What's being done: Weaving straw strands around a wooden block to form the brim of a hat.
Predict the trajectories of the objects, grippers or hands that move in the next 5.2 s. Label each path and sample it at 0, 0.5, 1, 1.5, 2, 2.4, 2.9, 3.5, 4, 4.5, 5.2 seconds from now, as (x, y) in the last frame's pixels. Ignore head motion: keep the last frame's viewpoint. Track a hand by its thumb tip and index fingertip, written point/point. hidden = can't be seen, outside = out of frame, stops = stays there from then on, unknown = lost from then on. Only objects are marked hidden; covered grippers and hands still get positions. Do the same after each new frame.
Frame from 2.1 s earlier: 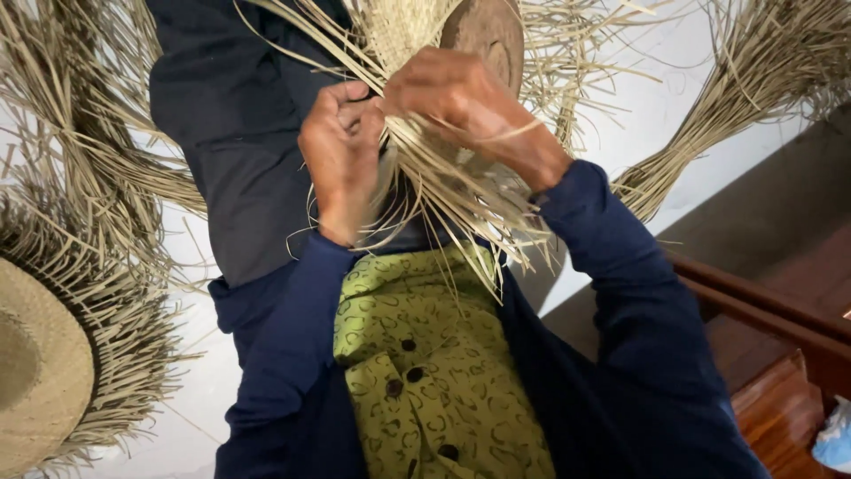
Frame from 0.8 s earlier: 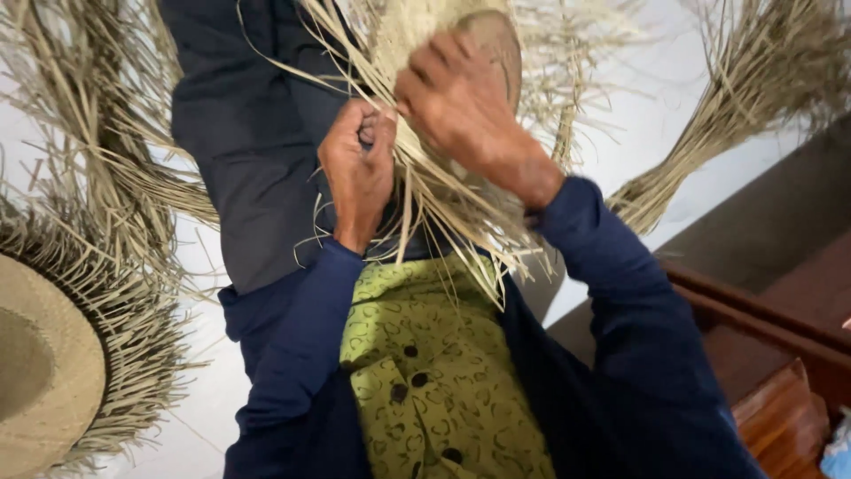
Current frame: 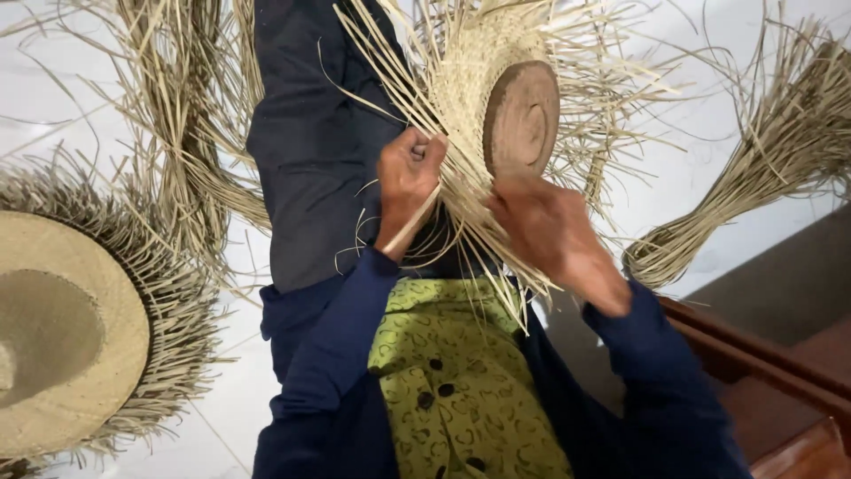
partly woven straw hat on a wooden block: (481, 120) (494, 124) (490, 115) (500, 111) (482, 122) (488, 106) (494, 97) (500, 65) (499, 68) (499, 69) (496, 120)
left hand: (442, 136)/(443, 150) (452, 143)/(430, 127) (507, 171)/(513, 152) (510, 170)/(511, 174) (418, 141)/(407, 129) (441, 143)/(448, 157) (448, 140)/(448, 126) (462, 142)/(452, 151) (462, 144)/(448, 140) (460, 142)/(441, 134) (453, 139)/(430, 161)
right hand: (495, 201)/(501, 202) (534, 227)/(541, 227) (510, 174)/(517, 174) (514, 148)/(523, 163) (647, 132)/(644, 127) (486, 164)/(477, 126) (483, 143)/(473, 139) (467, 126)/(471, 129) (467, 130)/(472, 132) (461, 134)/(473, 131) (433, 184)/(427, 188)

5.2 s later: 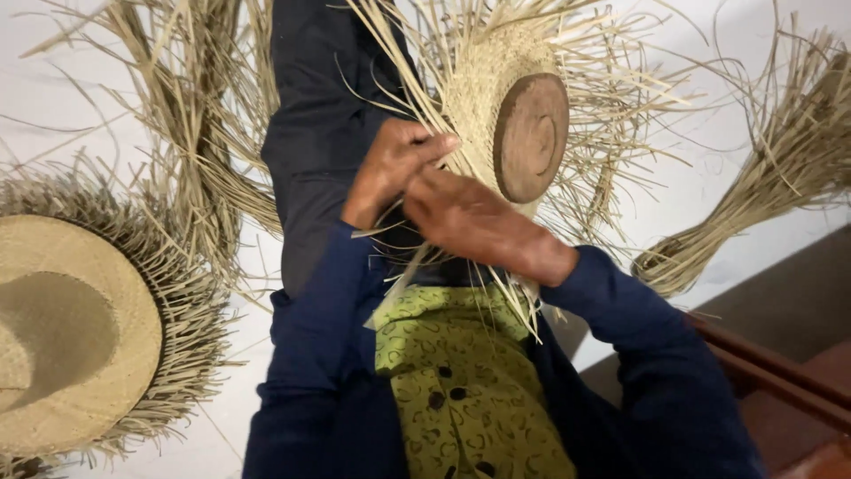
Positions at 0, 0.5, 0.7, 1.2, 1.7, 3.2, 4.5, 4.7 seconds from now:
partly woven straw hat on a wooden block: (495, 126) (498, 129) (498, 127) (489, 119) (496, 95) (490, 105) stops
left hand: (453, 145)/(432, 167) (438, 160)/(436, 166) (441, 167)/(439, 164) (434, 162)/(438, 163) (441, 160)/(446, 162) (430, 174)/(438, 154) (437, 155)/(442, 153) (440, 150)/(441, 153)
right hand: (434, 189)/(429, 192) (351, 370)/(363, 369) (368, 407)/(330, 404) (523, 134)/(521, 122) (452, 154)/(458, 151) (460, 164)/(459, 162) (457, 165)/(462, 171) (464, 159)/(462, 159)

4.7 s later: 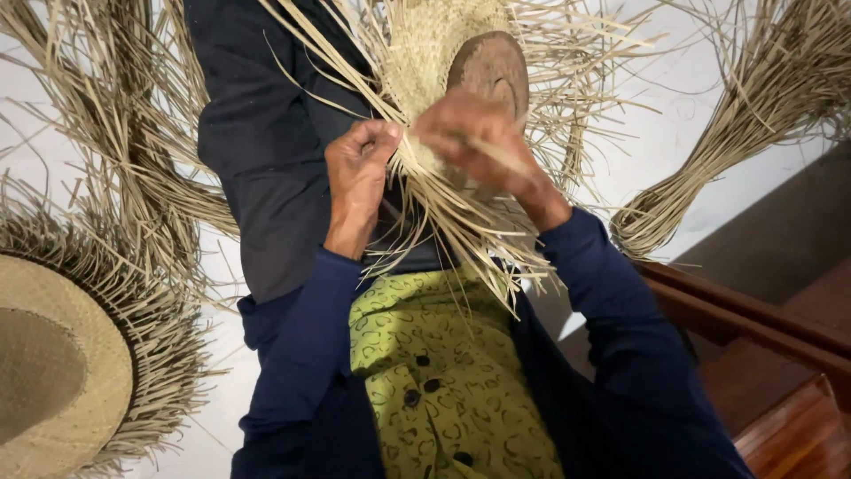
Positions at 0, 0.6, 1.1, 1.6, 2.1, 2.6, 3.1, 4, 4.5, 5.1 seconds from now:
partly woven straw hat on a wooden block: (443, 80) (449, 58) (442, 64) (453, 86) (441, 79) (449, 70) (448, 93) (451, 50) (445, 56) (450, 59)
left hand: (398, 131)/(400, 134) (403, 135)/(399, 136) (398, 131)/(395, 132) (404, 129)/(395, 138) (396, 123)/(403, 126) (412, 130)/(402, 127) (395, 124)/(398, 114) (387, 134)/(389, 138) (391, 132)/(391, 130) (395, 124)/(398, 120)
right hand: (421, 140)/(419, 140) (395, 110)/(393, 100) (415, 130)/(420, 133) (382, 70)/(383, 74) (426, 145)/(422, 143) (418, 120)/(410, 111) (360, 203)/(353, 210) (389, 131)/(413, 124) (438, 148)/(396, 131) (422, 128)/(413, 130)

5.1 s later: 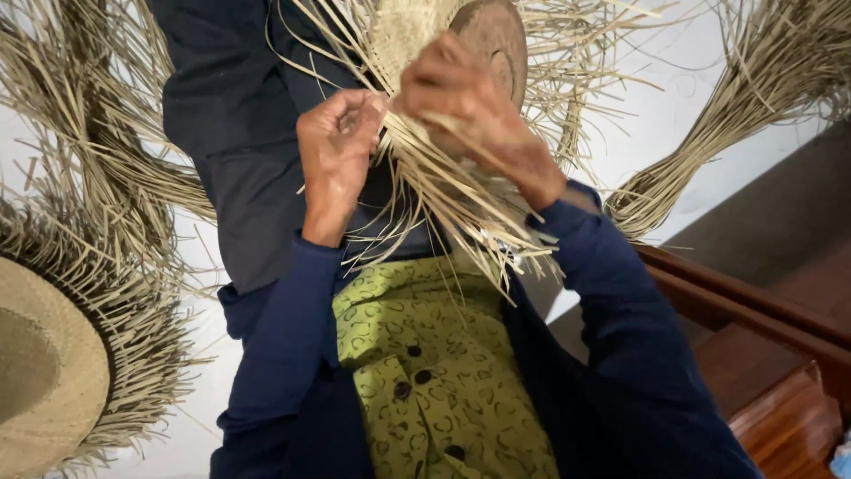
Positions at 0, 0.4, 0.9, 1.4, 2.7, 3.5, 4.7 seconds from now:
partly woven straw hat on a wooden block: (437, 37) (453, 48) (450, 30) (457, 60) (441, 67) (448, 32) (442, 41)
right hand: (410, 113)/(400, 115) (381, 76)/(374, 67) (401, 96)/(395, 105) (413, 66)/(408, 73) (374, 144)/(364, 153) (393, 99)/(392, 87) (392, 103)/(400, 99)

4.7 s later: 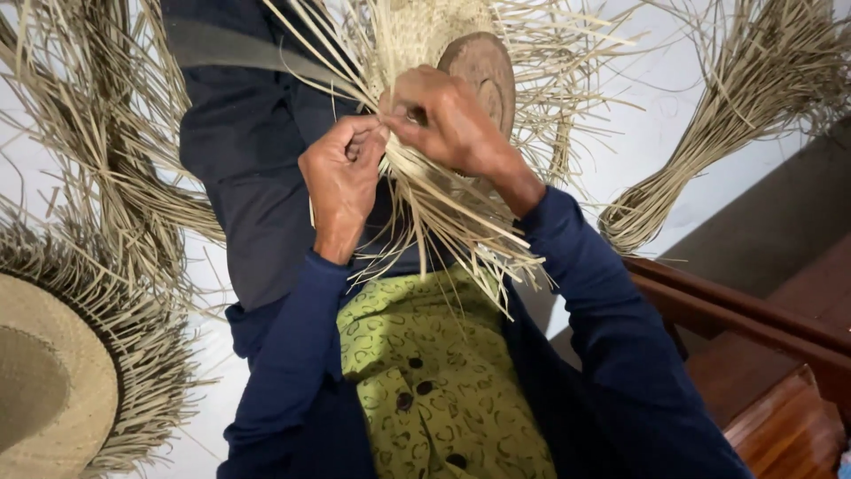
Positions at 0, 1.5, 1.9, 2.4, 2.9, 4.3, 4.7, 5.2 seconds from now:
partly woven straw hat on a wooden block: (433, 64) (426, 80) (428, 67) (425, 91) (429, 95) (430, 86) (423, 76) (418, 100)
left hand: (384, 136)/(383, 126) (372, 124)/(380, 120) (386, 124)/(379, 115) (365, 127)/(365, 133) (365, 127)/(367, 130) (376, 129)/(373, 127) (370, 123)/(376, 120) (374, 120)/(379, 120)
right hand: (387, 121)/(395, 118) (414, 133)/(399, 140) (392, 117)/(382, 109) (363, 165)/(352, 157) (486, 236)/(364, 222) (365, 86)/(367, 73) (406, 134)/(391, 135) (376, 67)/(367, 59)

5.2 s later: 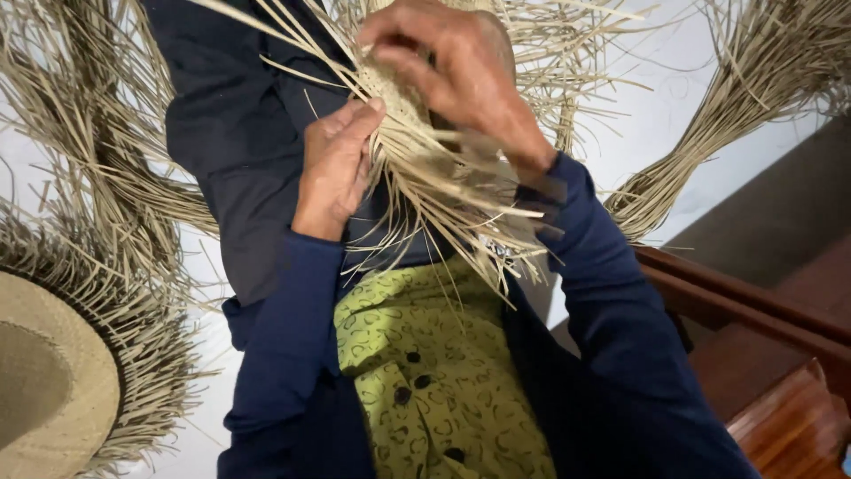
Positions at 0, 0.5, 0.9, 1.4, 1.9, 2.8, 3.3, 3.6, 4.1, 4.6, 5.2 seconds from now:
partly woven straw hat on a wooden block: (420, 90) (431, 72) (441, 75) (438, 80) (442, 81) (436, 86) (439, 50) (432, 49) (438, 73) (431, 62) (434, 78)
left hand: (376, 111)/(381, 112) (376, 115)/(371, 114) (389, 117)/(376, 111) (392, 118)/(377, 107) (392, 120)/(376, 107) (367, 117)/(369, 120) (365, 124)/(375, 115) (374, 121)/(381, 106) (376, 114)/(373, 107) (375, 107)/(370, 101) (389, 124)/(372, 92)
right hand: (376, 56)/(367, 48) (386, 80)/(381, 82) (392, 84)/(380, 85) (388, 83)/(385, 81) (403, 106)/(395, 96) (363, 232)/(331, 215) (395, 103)/(386, 92) (393, 107)/(407, 114) (371, 78)/(377, 70) (413, 122)/(400, 123) (369, 143)/(362, 137)

